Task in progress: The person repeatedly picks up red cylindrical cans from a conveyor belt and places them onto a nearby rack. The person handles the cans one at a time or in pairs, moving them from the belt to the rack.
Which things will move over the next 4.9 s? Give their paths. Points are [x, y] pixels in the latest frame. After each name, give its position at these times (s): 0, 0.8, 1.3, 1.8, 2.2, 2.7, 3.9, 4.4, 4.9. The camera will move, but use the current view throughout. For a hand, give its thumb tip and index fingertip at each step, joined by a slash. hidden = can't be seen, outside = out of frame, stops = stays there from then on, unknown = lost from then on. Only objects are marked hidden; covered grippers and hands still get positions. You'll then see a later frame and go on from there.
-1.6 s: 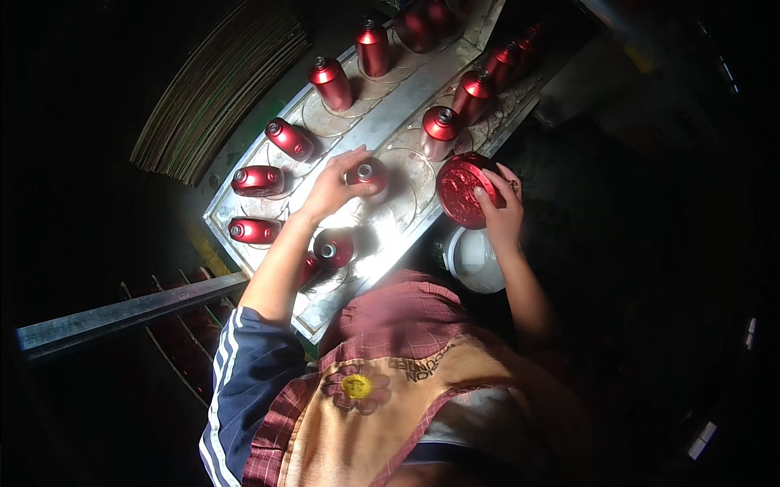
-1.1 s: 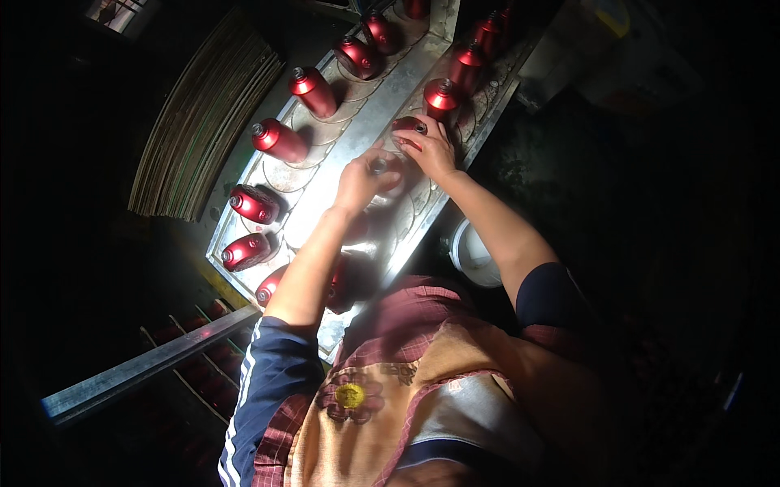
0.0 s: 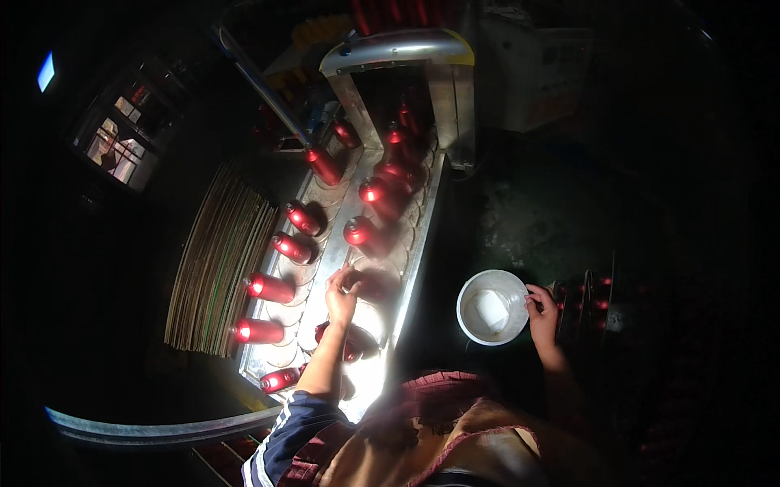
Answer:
round flat red bottle: hidden hidden hidden hidden outside outside outside outside [299, 465]
round flat red bottle: hidden hidden hidden hidden outside [575, 471] [546, 413] [306, 340] [288, 329]
left hand: [361, 283]/[354, 269] outside unknown

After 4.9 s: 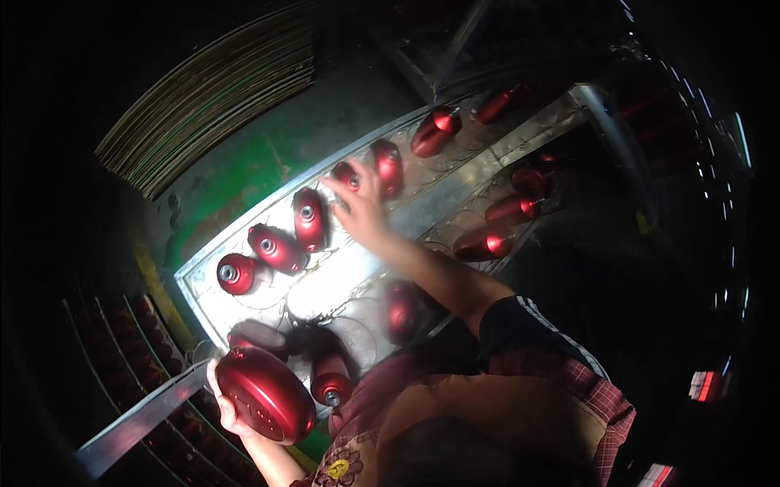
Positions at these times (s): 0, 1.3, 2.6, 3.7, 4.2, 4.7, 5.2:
round flat red bottle: [266, 392] [328, 274] hidden hidden hidden hidden hidden
round flat red bottle: [349, 179] [406, 340] hidden hidden hidden hidden hidden
round flat red bottle: outside outside outside outside outside [497, 371] [524, 307]
round flat red bottle: outside outside outside outside outside [484, 451] [555, 358]
left hand: [221, 388]/[221, 345] [288, 272]/[266, 223] [553, 285]/[550, 276] outside outside [527, 381]/[527, 388] [537, 309]/[555, 325]
right hand: [332, 207]/[324, 181] [487, 258]/[487, 243] [560, 423]/[563, 418] outside outside [516, 474]/[524, 464] [574, 369]/[571, 346]

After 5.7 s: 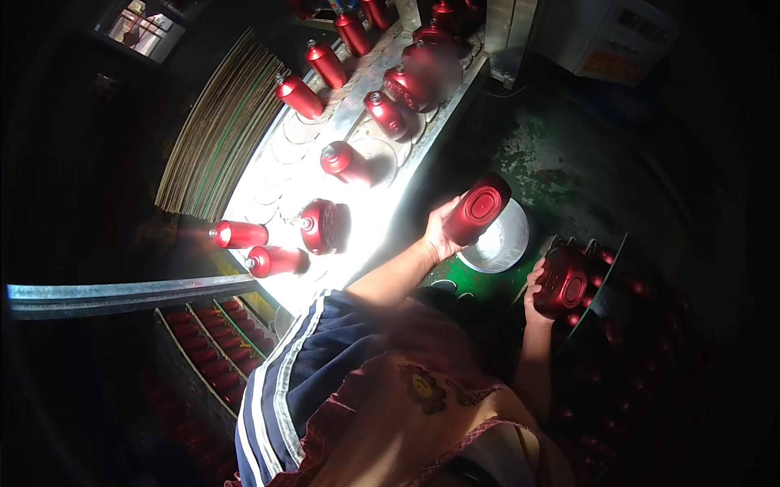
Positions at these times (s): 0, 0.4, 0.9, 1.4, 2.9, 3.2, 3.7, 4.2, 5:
round flat red bottle: [477, 208] [273, 174] [269, 182] [308, 198] [458, 74] [463, 52] [463, 52] [463, 52] hidden
round flat red bottle: [562, 280] [563, 274] [292, 115] [293, 160] [410, 94] [410, 94] [442, 60] [472, 45] outside
left hand: [455, 190]/[484, 191] [253, 171]/[242, 161] [283, 192]/[264, 176] [303, 202]/[298, 192] [453, 72]/[448, 62] [421, 61]/[406, 48] [449, 54]/[436, 57] [475, 38]/[471, 38] outside
right hand: [572, 283]/[557, 257] [582, 272]/[569, 260] [308, 150]/[297, 131] [310, 184]/[290, 180] [521, 61]/[526, 58] [600, 132]/[599, 131] [625, 141]/[622, 141] [633, 168]/[632, 173] [622, 199]/[627, 203]

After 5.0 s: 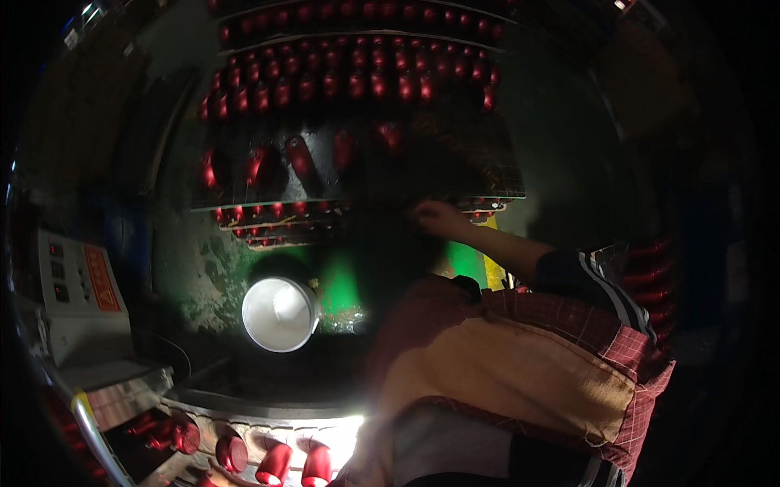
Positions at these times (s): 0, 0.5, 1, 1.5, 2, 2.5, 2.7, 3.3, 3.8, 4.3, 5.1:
round flat red bottle: [406, 86] [406, 86] [396, 90] [335, 143] [239, 315] [241, 357] [240, 369] [259, 295] [450, 125] [452, 132] [455, 135]
round flat red bottle: [487, 100] [487, 100] [487, 98] [467, 113] [258, 243] [221, 295] [221, 297] [377, 164] [496, 139] [494, 141] hidden
round flat red bottle: [425, 88] [425, 88] [425, 88] [425, 88] [425, 88] [425, 88] [425, 88] [425, 88] [425, 88] [425, 88] [391, 77]
left hand: [201, 435]/[199, 433] [375, 137]/[368, 124] [405, 101]/[405, 83] [330, 154]/[299, 145] [227, 334]/[232, 312] [237, 343]/[241, 318] [239, 343]/[243, 317] [234, 296]/[246, 283] [447, 131]/[443, 112] [453, 150]/[458, 135] [400, 89]/[402, 73]
right hand: [419, 218]/[413, 210] [478, 108]/[481, 94] [482, 110]/[485, 95] [484, 107]/[477, 95] [262, 223]/[247, 243] [221, 280]/[219, 298] [216, 282]/[216, 301] [388, 135]/[370, 136] [488, 150]/[492, 133] [489, 147]/[490, 128] [434, 94]/[435, 77]

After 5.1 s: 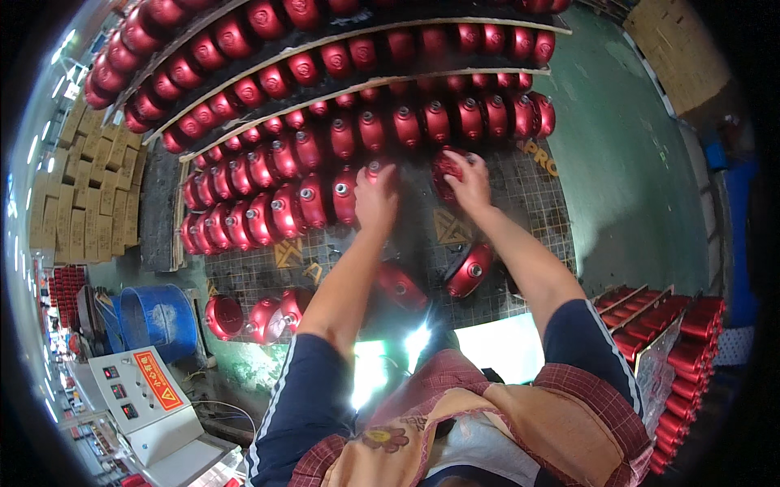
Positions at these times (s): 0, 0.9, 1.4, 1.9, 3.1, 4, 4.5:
round flat red bottle: [375, 179] [288, 438] [293, 454] [267, 410] hidden hidden hidden
round flat red bottle: [448, 174] [277, 413] [271, 434] [382, 274] [450, 209] stops
round flat red bottle: [313, 201] [313, 201] [313, 201] [313, 201] [327, 192] [265, 396] [303, 454]
round flat red bottle: [345, 197] [345, 197] [345, 197] [345, 197] [358, 183] [282, 334] [277, 419]
left hand: [394, 192]/[391, 167] [284, 446]/[283, 430] [288, 456]/[285, 445] [247, 419]/[249, 396] [347, 208]/[341, 183] [258, 423]/[251, 403] [303, 460]/[294, 441]
right hand: [448, 180]/[447, 152] [267, 412]/[261, 418] [258, 427]/[256, 436] [392, 256]/[377, 244] [351, 206]/[349, 173] [283, 302]/[270, 300] [274, 405]/[269, 418]

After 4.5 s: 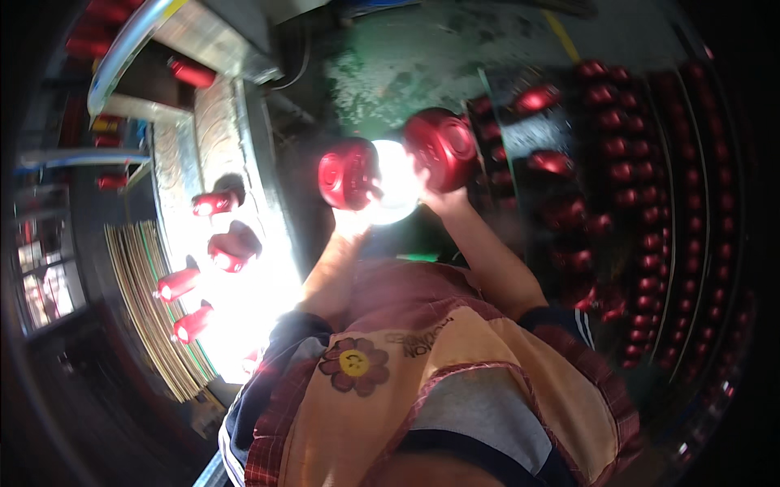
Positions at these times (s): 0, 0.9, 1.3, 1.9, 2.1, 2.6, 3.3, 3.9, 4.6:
round flat red bottle: [349, 173] [237, 369] [236, 323] [228, 247] [222, 226] [214, 199] hidden hidden hidden
round flat red bottle: [439, 149] [265, 215] [229, 212] [197, 156] [197, 156] [197, 156] hidden hidden hidden
cylindrical red bottle: hidden hidden [253, 254] [217, 194] [206, 177] [207, 131] [207, 131] hidden hidden
round flat red bottle: [545, 146] [545, 146] [545, 146] [545, 146] [545, 146] [545, 146] [545, 146] [524, 144] [514, 167]
round flat red bottle: [571, 240] [571, 240] [571, 240] [571, 240] [571, 240] [571, 240] [571, 240] [541, 228] [544, 242]
left hand: [336, 173]/[371, 159] [227, 377]/[214, 349] [261, 329]/[241, 318] [253, 244]/[239, 237] [243, 229]/[232, 221] [232, 199]/[221, 193] [366, 146]/[372, 141] [526, 162]/[533, 161] [528, 212]/[540, 211]
right hand: [456, 145]/[427, 133] [264, 214]/[252, 184] [240, 219]/[225, 219] [230, 201]/[214, 185] [214, 178]/[206, 171] [235, 158]/[233, 136] [506, 244]/[519, 237] [542, 217]/[551, 214] [561, 219]/[568, 215]

